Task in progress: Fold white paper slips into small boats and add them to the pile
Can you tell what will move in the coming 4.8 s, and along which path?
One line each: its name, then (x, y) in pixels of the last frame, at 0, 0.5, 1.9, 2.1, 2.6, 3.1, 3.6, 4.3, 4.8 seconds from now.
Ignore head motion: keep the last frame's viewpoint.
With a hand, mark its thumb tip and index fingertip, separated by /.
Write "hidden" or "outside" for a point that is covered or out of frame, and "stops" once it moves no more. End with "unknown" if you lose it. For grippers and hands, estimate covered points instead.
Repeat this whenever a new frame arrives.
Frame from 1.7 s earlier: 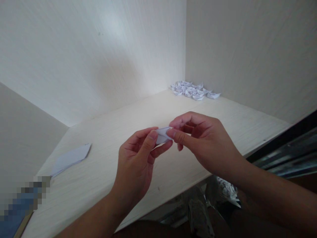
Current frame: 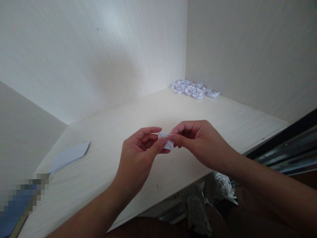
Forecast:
folded white paper slip: (167, 141) (163, 140) (172, 140) (171, 140) (174, 142) (174, 144) (174, 141) (173, 142) (170, 140)
left hand: (168, 136)/(162, 130) (163, 133)/(158, 125) (175, 145)/(170, 138) (175, 145)/(170, 136) (176, 143)/(174, 137) (176, 144)/(172, 140) (174, 144)/(172, 139) (173, 141)/(172, 138) (170, 137)/(169, 135)
right hand: (167, 135)/(169, 141) (162, 144)/(164, 141) (170, 147)/(170, 139) (170, 146)/(167, 137) (170, 149)/(165, 141) (171, 150)/(170, 152) (173, 143)/(172, 148) (173, 142)/(172, 140) (172, 139)/(169, 136)

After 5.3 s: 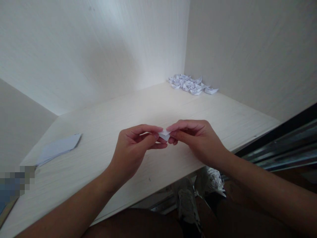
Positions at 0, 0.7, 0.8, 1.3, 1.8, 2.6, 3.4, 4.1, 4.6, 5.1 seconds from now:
folded white paper slip: (165, 135) (164, 134) (164, 133) (163, 133) (161, 131) (159, 128) (157, 126) (157, 126) (156, 128) (156, 131)
left hand: (162, 133)/(163, 131) (164, 128)/(162, 127) (164, 129)/(162, 127) (164, 130)/(162, 128) (160, 126)/(160, 123) (159, 127)/(152, 116) (156, 125)/(151, 114) (155, 123)/(149, 114) (156, 126)/(150, 112) (158, 129)/(151, 111)
right hand: (169, 133)/(167, 132) (164, 135)/(166, 131) (163, 135)/(167, 129) (163, 130)/(163, 129) (162, 129)/(160, 125) (155, 132)/(158, 127) (157, 127)/(155, 127) (157, 126)/(155, 128) (157, 128)/(155, 131) (154, 134)/(156, 135)

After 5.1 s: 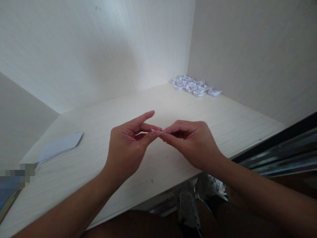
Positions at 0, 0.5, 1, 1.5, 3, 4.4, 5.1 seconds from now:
folded white paper slip: (160, 132) (162, 138) (166, 138) (170, 136) (168, 130) (167, 127) (169, 130)
left hand: (163, 130)/(155, 112) (166, 134)/(161, 119) (169, 135)/(166, 128) (170, 137)/(171, 131) (164, 128)/(162, 127) (163, 127)/(163, 128) (168, 135)/(168, 135)
right hand: (159, 134)/(160, 136) (162, 139)/(167, 145) (166, 137)/(169, 143) (170, 134)/(174, 138) (169, 134)/(171, 134) (169, 128)/(169, 134) (171, 131)/(173, 134)

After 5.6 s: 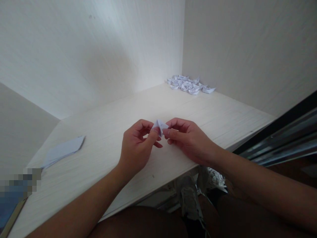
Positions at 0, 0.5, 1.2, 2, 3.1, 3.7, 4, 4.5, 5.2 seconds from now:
folded white paper slip: (160, 127) (156, 128) (159, 129) (159, 132) (152, 131) (154, 131) (153, 132) (152, 133) (156, 125)
left hand: (163, 126)/(159, 132) (160, 127)/(153, 134) (158, 129)/(159, 123) (160, 122)/(163, 123) (157, 123)/(159, 121) (158, 123)/(160, 124) (157, 123)/(156, 121) (154, 121)/(156, 120) (154, 120)/(151, 117)
right hand: (161, 131)/(165, 131) (155, 130)/(160, 133) (157, 129)/(165, 132) (159, 122)/(163, 128) (156, 129)/(153, 132) (157, 131)/(153, 134) (152, 136)/(153, 130) (152, 131)/(150, 130) (158, 129)/(160, 115)

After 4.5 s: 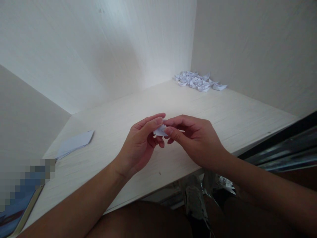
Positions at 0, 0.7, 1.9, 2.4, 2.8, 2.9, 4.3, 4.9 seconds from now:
folded white paper slip: (161, 130) (165, 122) (168, 123) (169, 124) (166, 124) (165, 124) (160, 121) (158, 116)
left hand: (163, 117)/(165, 117) (164, 117)/(160, 113) (165, 122)/(163, 116) (168, 124)/(165, 117) (168, 121)/(164, 118) (167, 121)/(164, 118) (161, 119)/(158, 116) (158, 115)/(157, 111)
right hand: (161, 128)/(159, 127) (168, 127)/(170, 112) (168, 122)/(175, 115) (168, 122)/(170, 119) (166, 122)/(166, 120) (166, 121)/(166, 120) (162, 118)/(160, 119) (163, 116)/(159, 114)

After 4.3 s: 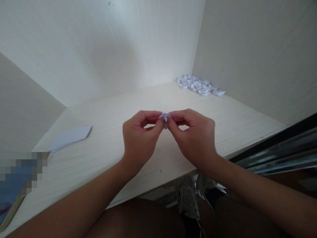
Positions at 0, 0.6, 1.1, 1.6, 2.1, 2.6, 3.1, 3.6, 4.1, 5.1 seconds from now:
folded white paper slip: (165, 120) (163, 114) (163, 115) (172, 122) (177, 131) (176, 139) (175, 141) (177, 133) (174, 137) (175, 130)
left hand: (166, 117)/(164, 114) (164, 114)/(162, 110) (162, 114)/(165, 109) (170, 127)/(171, 127) (176, 136)/(174, 135) (172, 140)/(174, 143) (172, 142)/(173, 146) (177, 134)/(175, 138) (175, 138)/(173, 141) (175, 130)/(171, 132)
right hand: (168, 117)/(164, 118) (167, 115)/(163, 113) (164, 112)/(162, 115) (174, 120)/(175, 116) (180, 134)/(180, 132) (181, 137)/(175, 141) (178, 137)/(176, 143) (180, 134)/(181, 133) (179, 136)/(178, 139) (176, 128)/(177, 134)

